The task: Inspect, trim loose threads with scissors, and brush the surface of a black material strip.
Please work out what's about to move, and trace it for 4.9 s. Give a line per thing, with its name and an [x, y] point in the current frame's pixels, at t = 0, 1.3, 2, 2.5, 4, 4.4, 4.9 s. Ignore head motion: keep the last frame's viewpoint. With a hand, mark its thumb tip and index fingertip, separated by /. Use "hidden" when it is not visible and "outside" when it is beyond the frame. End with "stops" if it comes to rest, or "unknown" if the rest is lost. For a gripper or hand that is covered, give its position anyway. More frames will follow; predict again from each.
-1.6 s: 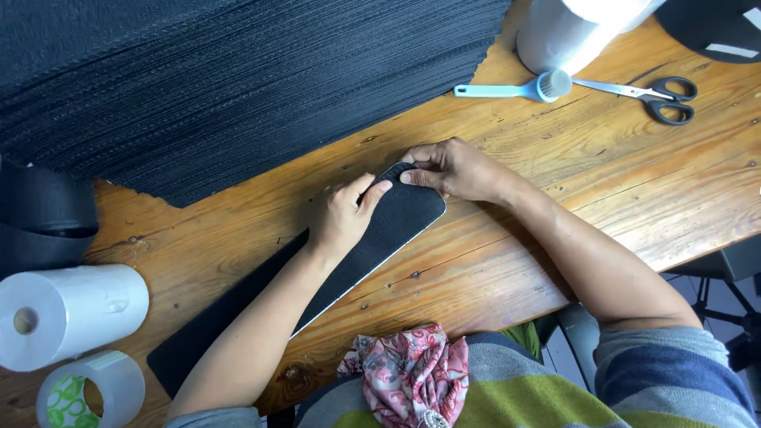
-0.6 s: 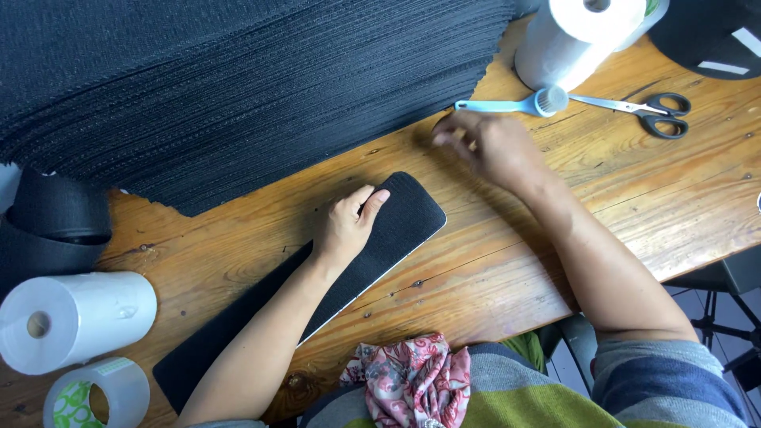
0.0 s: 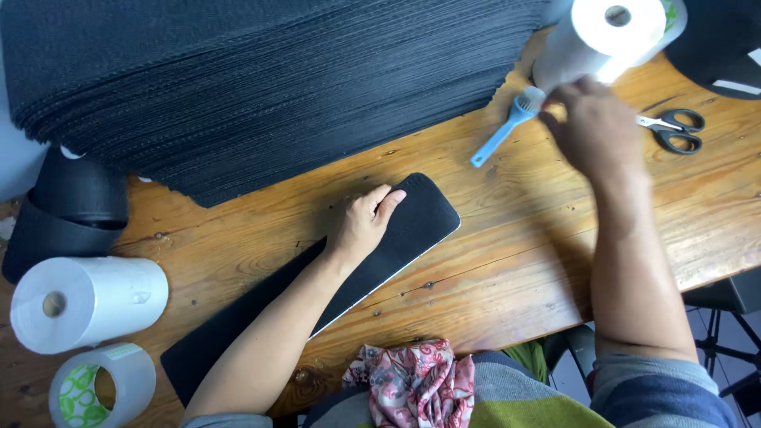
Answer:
light blue brush: [509, 125] [488, 121] [488, 121] [490, 117] [524, 92] stops
left hand: [401, 195]/[389, 207] [405, 195]/[393, 195] [404, 198]/[391, 193] [403, 199]/[391, 210] [405, 199]/[392, 191] [406, 200]/[396, 193] [403, 195]/[393, 208]
right hand: [537, 118]/[547, 107] [422, 193]/[436, 198] [425, 196]/[438, 201] [480, 138]/[492, 121] [426, 194]/[431, 197] [421, 187]/[421, 185] [417, 186]/[418, 181]

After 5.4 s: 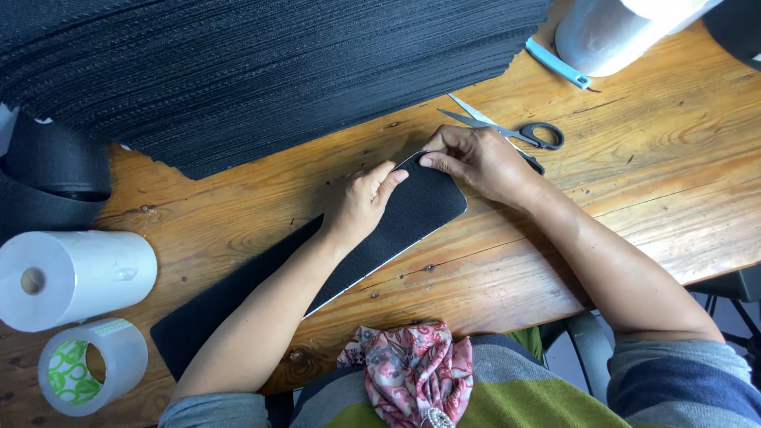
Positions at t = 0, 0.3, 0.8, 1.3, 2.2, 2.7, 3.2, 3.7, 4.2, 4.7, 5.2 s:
left hand: [406, 171]/[395, 181] [405, 174]/[396, 178] [402, 175]/[399, 171] [401, 174]/[397, 168] [411, 176]/[400, 165] [410, 176]/[398, 167] [412, 177]/[402, 169] [407, 177]/[399, 168] [406, 175]/[398, 171] [411, 173]/[395, 166] [413, 175]/[396, 187]
right hand: [424, 162]/[425, 157] [423, 162]/[427, 158] [423, 161]/[427, 157] [422, 160]/[426, 157] [427, 163]/[430, 162] [428, 161]/[432, 161] [425, 157]/[430, 158] [520, 139]/[520, 136] [534, 158]/[550, 126] [432, 169]/[451, 184] [433, 169]/[453, 182]

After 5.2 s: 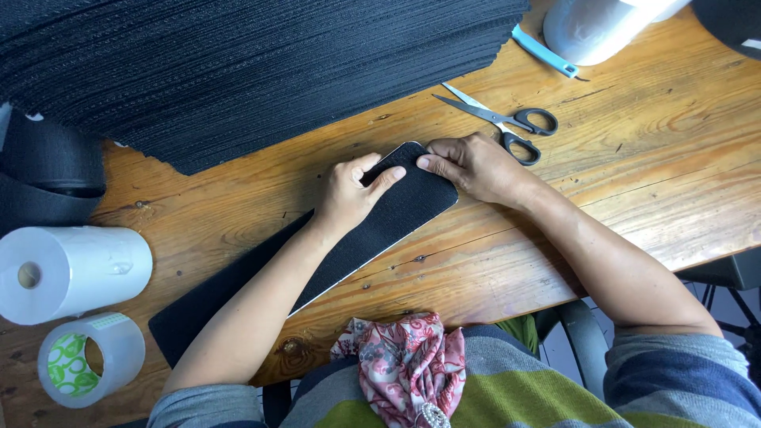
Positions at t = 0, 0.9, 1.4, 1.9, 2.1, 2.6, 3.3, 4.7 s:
black-handled scissors: [497, 119] [497, 119] [497, 119] [497, 119] [497, 119] [497, 119] [495, 117] [469, 127]
left hand: [403, 167]/[386, 179] [371, 147]/[363, 153] [374, 151]/[367, 156] [388, 155]/[370, 166] [399, 163]/[382, 168] [393, 160]/[382, 162] [394, 158]/[388, 153] [395, 155]/[381, 174]
right hand: [422, 160]/[442, 173] [424, 174]/[435, 180] [425, 172]/[435, 180] [426, 160]/[429, 160] [417, 153]/[422, 143] [418, 144]/[422, 146] [517, 149]/[526, 128] [496, 162]/[491, 121]

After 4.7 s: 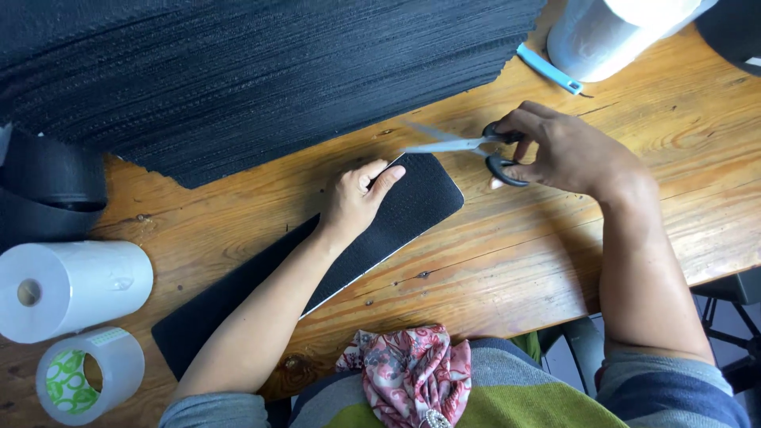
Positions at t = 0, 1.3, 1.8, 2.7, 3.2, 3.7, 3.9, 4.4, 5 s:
black strip with embossed logo: [310, 264] [309, 263] [309, 262] [342, 238] [418, 166] [409, 151] [402, 149] [400, 146] [394, 141]
black-handled scissors: [472, 144] [464, 139] [533, 132] [627, 117] stops
left hand: [398, 171]/[383, 189] [401, 171]/[390, 181] [401, 172]/[392, 165] [426, 177]/[402, 136] [304, 208]/[302, 176] [248, 184]/[238, 173] [234, 179]/[223, 167] [246, 200]/[187, 148] [236, 195]/[215, 207]
right hand: [499, 178]/[494, 137] [491, 172]/[490, 130] [569, 160]/[579, 124] [447, 147]/[461, 164] [555, 76]/[570, 101] [565, 79]/[566, 97] [562, 83]/[574, 106] [565, 81]/[553, 82] [563, 87]/[560, 84]

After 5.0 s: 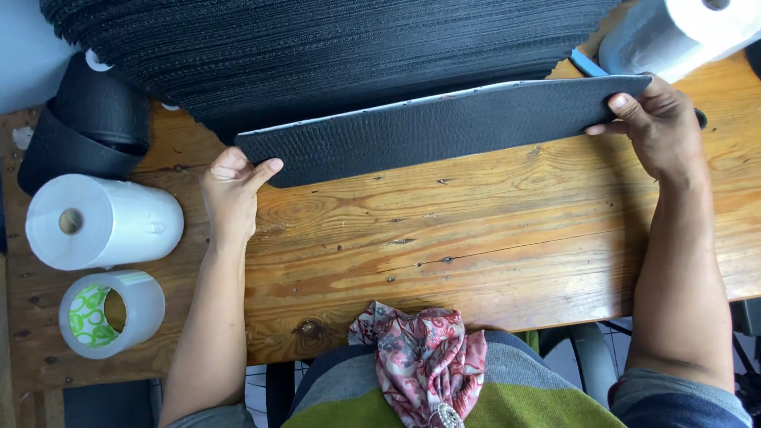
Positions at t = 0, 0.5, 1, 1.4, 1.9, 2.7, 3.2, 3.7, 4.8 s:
black strip with embossed logo: [440, 128] [443, 128] [443, 126] [443, 125] [442, 125] [404, 133] [401, 139] [404, 138] [411, 131]
left hand: [279, 160]/[258, 169] [264, 156]/[247, 180] [262, 158]/[251, 159] [262, 157]/[250, 172] [259, 150]/[238, 182] [218, 149]/[213, 162] [224, 152]/[215, 164] [227, 152]/[218, 164] [236, 155]/[226, 170]
right hand: [612, 97]/[608, 94] [618, 95]/[629, 96] [620, 96]/[627, 97] [621, 93]/[628, 95] [619, 96]/[626, 94] [578, 114]/[599, 123] [570, 116]/[582, 123] [574, 111]/[586, 122] [580, 101]/[602, 112]

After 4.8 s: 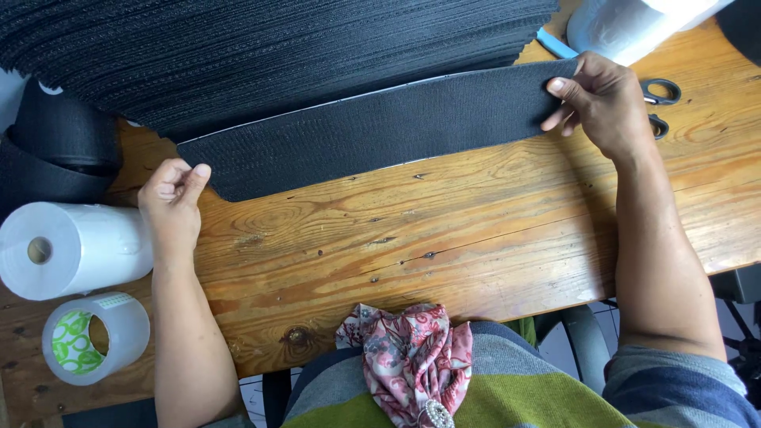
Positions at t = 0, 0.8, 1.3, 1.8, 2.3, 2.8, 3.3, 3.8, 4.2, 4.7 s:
black strip with embossed logo: [380, 126] [383, 122] [383, 161] [385, 136] [380, 132] [372, 114] [387, 152] [381, 169] [376, 191] [370, 182]
left hand: [205, 165]/[197, 181] [199, 165]/[190, 177] [158, 170]/[209, 185] [217, 180]/[165, 131] [209, 174]/[199, 169] [196, 164]/[178, 161] [226, 190]/[209, 206] [225, 209]/[202, 169] [395, 221]/[394, 153] [389, 216]/[387, 157]
right hand: [549, 81]/[571, 90] [559, 79]/[564, 83] [602, 95]/[555, 103] [563, 101]/[569, 59] [556, 96]/[566, 83] [546, 85]/[573, 88] [549, 115]/[577, 117] [536, 130]/[560, 132] [524, 141]/[542, 140] [526, 143]/[536, 143]

